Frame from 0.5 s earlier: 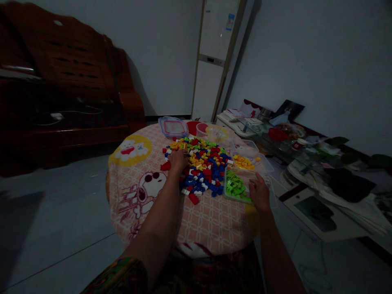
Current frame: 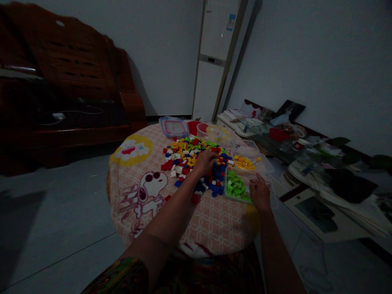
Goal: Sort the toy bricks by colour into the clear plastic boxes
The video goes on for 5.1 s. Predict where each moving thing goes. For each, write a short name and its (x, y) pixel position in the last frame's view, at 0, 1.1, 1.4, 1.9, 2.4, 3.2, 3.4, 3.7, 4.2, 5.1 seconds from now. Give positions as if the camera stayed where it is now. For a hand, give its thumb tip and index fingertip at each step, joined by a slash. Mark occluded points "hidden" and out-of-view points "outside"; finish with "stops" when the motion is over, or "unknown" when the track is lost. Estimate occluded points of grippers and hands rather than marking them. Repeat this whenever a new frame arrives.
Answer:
left hand: (214, 160)/(218, 158) (197, 169)/(202, 167) (201, 167)/(202, 168) (201, 163)/(201, 163) (210, 162)/(209, 162) (216, 165)/(219, 161) (202, 160)/(202, 155) (215, 173)/(219, 167) (200, 163)/(205, 160) (223, 198)/(225, 181)

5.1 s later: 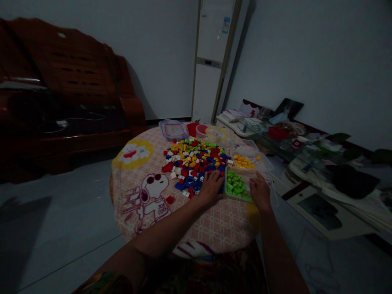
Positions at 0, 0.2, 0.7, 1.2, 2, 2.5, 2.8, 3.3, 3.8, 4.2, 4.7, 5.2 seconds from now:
pile of mixed-colour toy bricks: (197, 166) (197, 165) (196, 161) (196, 161) (196, 159) stops
left hand: (224, 198)/(225, 181) (221, 194)/(225, 183) (211, 165)/(215, 161) (187, 185)/(180, 167) (200, 164)/(202, 154) (216, 180)/(220, 176) (219, 194)/(223, 192) (214, 166)/(216, 166) (213, 145)/(217, 143) (211, 139)/(213, 138) (201, 135)/(203, 134) (190, 133)/(191, 132)
right hand: (251, 182)/(247, 180) (251, 182)/(247, 181) (251, 182)/(247, 181) (251, 182)/(247, 181) (251, 182)/(247, 180) (251, 182)/(247, 179) (251, 182)/(247, 180) (249, 181)/(247, 180) (221, 190)/(219, 184) (231, 192)/(226, 186) (238, 194)/(230, 187) (221, 174)/(216, 171)

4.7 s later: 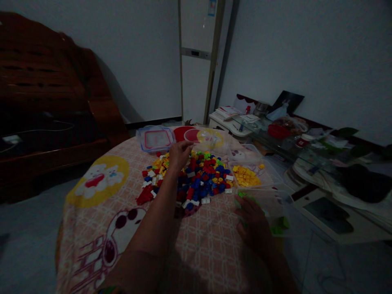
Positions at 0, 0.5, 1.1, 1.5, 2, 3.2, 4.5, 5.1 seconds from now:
left hand: (191, 147)/(193, 144) (176, 146)/(179, 143) (178, 150)/(181, 147) (178, 150)/(180, 147) (172, 149)/(174, 147) (151, 156)/(149, 152) (154, 155)/(150, 150) (154, 155)/(151, 150)
right hand: (243, 222)/(233, 214) (221, 202)/(214, 198) (205, 160)/(201, 158) (217, 159)/(213, 157) (214, 154)/(211, 154) (221, 160)/(217, 157) (218, 165)/(216, 163) (220, 159)/(217, 156)

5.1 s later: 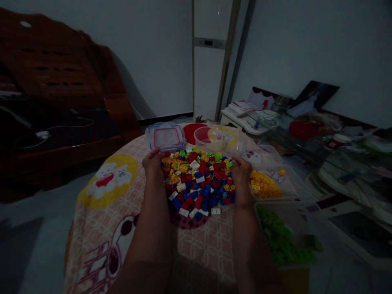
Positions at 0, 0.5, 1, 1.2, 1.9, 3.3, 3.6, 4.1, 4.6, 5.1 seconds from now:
small round blue brick: hidden hidden hidden hidden hidden (224, 159) (246, 152) (268, 159) stops
right hand: (233, 161)/(229, 158) (234, 164)/(228, 161) (234, 165)/(227, 161) (233, 165)/(226, 161) (219, 165)/(217, 169) (219, 160)/(219, 156) (240, 158)/(249, 150) (232, 162)/(229, 159) (233, 174)/(228, 171) (236, 160)/(233, 153)

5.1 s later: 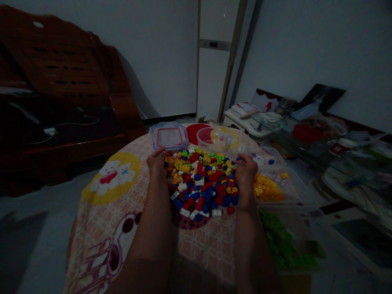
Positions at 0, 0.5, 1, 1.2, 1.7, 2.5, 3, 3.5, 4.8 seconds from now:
right hand: (239, 161)/(235, 155) (244, 161)/(248, 149) (240, 164)/(235, 161) (237, 170)/(232, 170) (234, 171)/(232, 166) (243, 162)/(241, 155) (229, 173)/(226, 175) (204, 193)/(211, 189) (208, 192)/(210, 194)

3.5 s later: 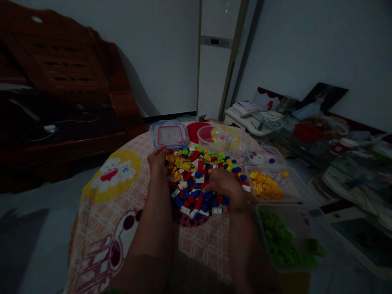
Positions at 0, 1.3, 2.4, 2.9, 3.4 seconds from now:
blue toy brick: hidden hidden (232, 175) (267, 152) (267, 160)
right hand: (204, 191)/(211, 187) (209, 190)/(211, 192) (232, 180)/(233, 182) (269, 154)/(267, 150) (241, 164)/(238, 166)

